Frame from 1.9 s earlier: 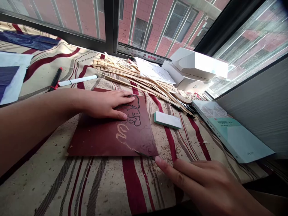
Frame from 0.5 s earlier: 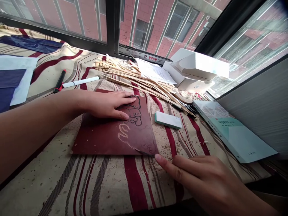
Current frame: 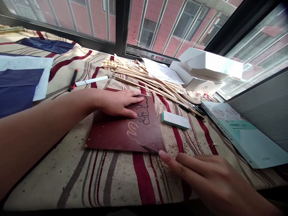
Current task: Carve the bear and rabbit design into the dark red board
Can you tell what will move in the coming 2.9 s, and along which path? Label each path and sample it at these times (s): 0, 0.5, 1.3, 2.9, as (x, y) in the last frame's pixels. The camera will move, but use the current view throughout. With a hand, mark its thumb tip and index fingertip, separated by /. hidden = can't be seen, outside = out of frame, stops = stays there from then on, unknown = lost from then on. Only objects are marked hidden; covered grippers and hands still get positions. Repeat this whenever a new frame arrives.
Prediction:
thin carving knife: (156, 152) (154, 153) (153, 152) (177, 113)
white and green whetstone: (176, 121) (176, 121) (176, 121) (168, 116)
right hand: (188, 170)/(161, 154) (190, 171)/(161, 154) (190, 168)/(162, 154) (167, 119)/(155, 109)

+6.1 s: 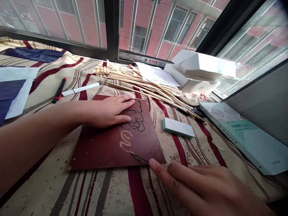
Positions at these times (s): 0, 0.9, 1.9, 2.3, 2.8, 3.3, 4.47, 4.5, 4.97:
thin carving knife: (147, 162) (173, 151) (160, 151) (159, 163) (158, 160) (157, 161) (159, 152) (161, 152) (154, 158)
left hand: (132, 119)/(133, 102) (131, 117)/(132, 102) (134, 124)/(139, 105) (135, 126)/(139, 105) (134, 128)/(140, 106) unknown
right hand: (175, 180)/(150, 168) (197, 159)/(170, 144) (188, 156)/(163, 153) (189, 161)/(162, 162) (185, 164)/(160, 158) (183, 162)/(159, 156) (189, 154)/(162, 150) (189, 152)/(163, 149) (182, 158)/(157, 156)

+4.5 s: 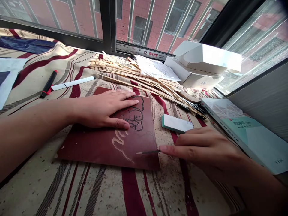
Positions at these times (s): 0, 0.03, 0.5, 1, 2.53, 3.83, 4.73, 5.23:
thin carving knife: (156, 151) (158, 151) (150, 158) (151, 159) (149, 171) (149, 157) (146, 159) (145, 160)
right hand: (188, 154)/(159, 150) (189, 153)/(160, 148) (180, 158)/(153, 155) (179, 159)/(150, 155) (185, 188)/(155, 171) (172, 148)/(150, 158) (174, 148)/(149, 158) (175, 150)/(148, 157)

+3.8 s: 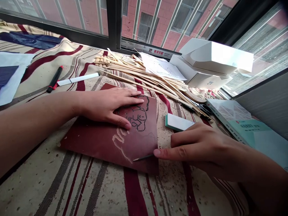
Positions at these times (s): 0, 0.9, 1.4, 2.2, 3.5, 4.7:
thin carving knife: (151, 155) (148, 157) (148, 158) (175, 108) (151, 157) (148, 157)
left hand: (132, 127)/(145, 101) (132, 128)/(145, 101) (132, 128)/(145, 102) (139, 158)/(150, 112) (129, 106)/(131, 91) (130, 104)/(130, 91)
right hand: (176, 147)/(152, 156) (177, 148)/(152, 157) (179, 149)/(150, 155) (185, 116)/(171, 97) (179, 147)/(147, 155) (174, 150)/(148, 157)

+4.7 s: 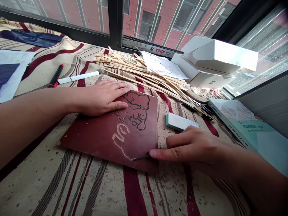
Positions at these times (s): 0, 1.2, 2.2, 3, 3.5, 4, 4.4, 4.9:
dark red carving board: (117, 126) (118, 126) (116, 125) (116, 127) (117, 124) (119, 122) (120, 122) (122, 122)
thin carving knife: (148, 156) (150, 157) (149, 158) (177, 115) (190, 107) (175, 114) (152, 175) (146, 179)
left hand: (130, 103)/(131, 89) (130, 104)/(131, 89) (129, 104)/(131, 90) (144, 130)/(145, 102) (126, 100)/(127, 87) (129, 102)/(130, 89) stops
right hand: (175, 149)/(148, 156) (173, 152)/(148, 155) (178, 151)/(149, 157) (182, 120)/(172, 95) (191, 120)/(195, 116) (182, 127)/(158, 103) (193, 204)/(158, 179) (177, 212)/(144, 180)

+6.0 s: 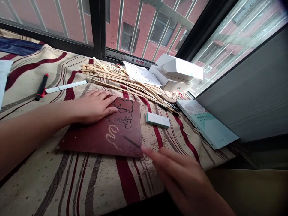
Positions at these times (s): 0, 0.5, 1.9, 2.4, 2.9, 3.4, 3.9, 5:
dark red carving board: (107, 124) (108, 126) (113, 129) (113, 129) (112, 129) (112, 128) (112, 127) (109, 126)
thin carving knife: (140, 147) (152, 155) (137, 158) (131, 157) (128, 159) (128, 158) (129, 156) (160, 124)
left hand: (118, 108)/(115, 97) (119, 110)/(120, 99) (122, 112)/(125, 102) (117, 105)/(117, 95) (117, 105)/(119, 95) (117, 106)/(118, 95) (117, 106)/(117, 95) (115, 104)/(114, 92)
right hand: (161, 164)/(140, 148) (166, 161)/(150, 153) (162, 164)/(141, 157) (156, 166)/(134, 158) (157, 166)/(134, 158) (158, 167)/(135, 158) (162, 162)/(136, 156) (163, 127)/(155, 109)

